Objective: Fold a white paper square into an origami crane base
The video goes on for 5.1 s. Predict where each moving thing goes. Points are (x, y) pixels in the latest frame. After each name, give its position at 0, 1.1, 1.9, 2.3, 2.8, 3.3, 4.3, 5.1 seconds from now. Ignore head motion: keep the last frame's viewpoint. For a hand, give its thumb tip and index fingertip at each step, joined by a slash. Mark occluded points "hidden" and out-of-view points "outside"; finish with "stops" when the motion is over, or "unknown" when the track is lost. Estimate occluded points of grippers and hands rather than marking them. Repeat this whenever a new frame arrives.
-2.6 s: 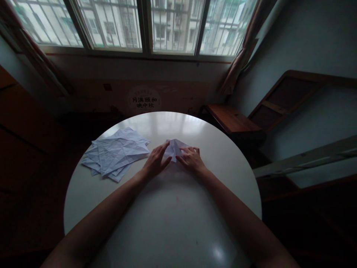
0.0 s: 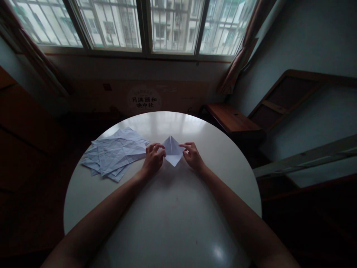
left hand: (161, 155)/(165, 156) (169, 162)/(168, 142) (161, 153)/(163, 143) (173, 162)/(174, 157) (168, 159)/(170, 159) (170, 161)/(173, 154) (171, 161)/(169, 159) (170, 159)/(169, 159)

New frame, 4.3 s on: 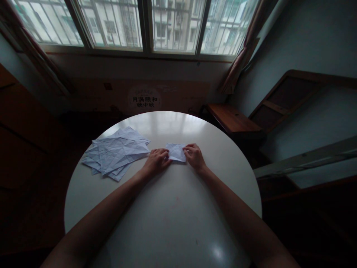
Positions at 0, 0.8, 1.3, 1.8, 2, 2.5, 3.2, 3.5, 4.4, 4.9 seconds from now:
left hand: (171, 161)/(169, 159) (170, 159)/(169, 159) (168, 158)/(168, 159) (165, 159)/(169, 153) (164, 158)/(170, 154) (165, 151)/(168, 147) (170, 156)/(171, 148) (172, 160)/(175, 156) (174, 165)/(177, 158) (170, 157)/(171, 153)
right hand: (185, 150)/(182, 150) (184, 150)/(180, 150) (186, 151)/(181, 149) (182, 154)/(180, 152) (182, 154)/(179, 151) (181, 151)/(182, 150) (177, 153)/(175, 155) (178, 153)/(176, 152) (178, 153)/(178, 150) (182, 149)/(179, 152)

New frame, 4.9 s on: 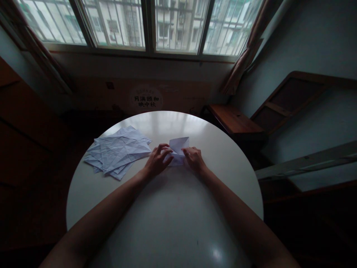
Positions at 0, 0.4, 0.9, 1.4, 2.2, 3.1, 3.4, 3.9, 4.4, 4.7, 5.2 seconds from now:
left hand: (172, 157)/(172, 153) (168, 153)/(170, 153) (166, 152)/(168, 149) (170, 158)/(174, 158) (173, 162)/(178, 159) (173, 162)/(177, 160) (173, 162)/(178, 158) (171, 158)/(172, 150) (172, 161)/(173, 153) (174, 165)/(174, 153) (174, 165)/(177, 153)
right hand: (183, 149)/(180, 152) (182, 150)/(183, 154) (179, 159)/(177, 156) (179, 157)/(172, 149) (183, 154)/(181, 151) (183, 153)/(180, 146) (181, 154)/(179, 151) (179, 156)/(175, 155) stops

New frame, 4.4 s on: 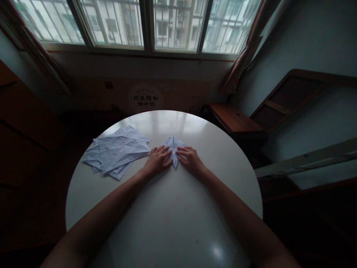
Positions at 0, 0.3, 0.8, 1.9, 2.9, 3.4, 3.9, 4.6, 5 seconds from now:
left hand: (172, 161)/(173, 152) (174, 164)/(174, 152) (174, 165)/(177, 152) (174, 168)/(177, 156) (174, 166)/(178, 156) (176, 170)/(178, 155) (176, 170)/(178, 158) (175, 167)/(177, 154) (175, 167)/(177, 154)

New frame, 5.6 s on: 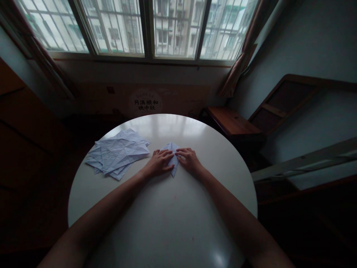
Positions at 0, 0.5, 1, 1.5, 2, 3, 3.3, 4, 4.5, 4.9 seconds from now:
left hand: (174, 166)/(176, 155) (173, 165)/(176, 155) (172, 165)/(175, 155) (172, 165)/(175, 155) (171, 164)/(174, 154) (170, 163)/(172, 155) (170, 164)/(172, 155) (170, 164)/(172, 155) (170, 164)/(174, 156) (171, 167)/(177, 163)

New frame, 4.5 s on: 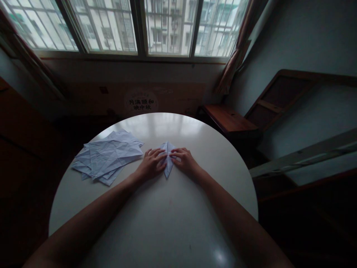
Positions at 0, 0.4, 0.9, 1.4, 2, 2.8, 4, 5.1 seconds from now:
left hand: (165, 164)/(169, 156) (166, 168)/(172, 163) (166, 168)/(171, 159) (167, 173)/(171, 174) (164, 164)/(168, 154) (158, 155)/(162, 153) (162, 157)/(162, 149) (170, 170)/(173, 161)
right hand: (172, 160)/(168, 156) (173, 158)/(170, 155) (174, 157)/(170, 155) (174, 158)/(170, 156) (175, 157)/(172, 151) (167, 168)/(168, 146) (169, 162)/(168, 161) (175, 156)/(172, 153)

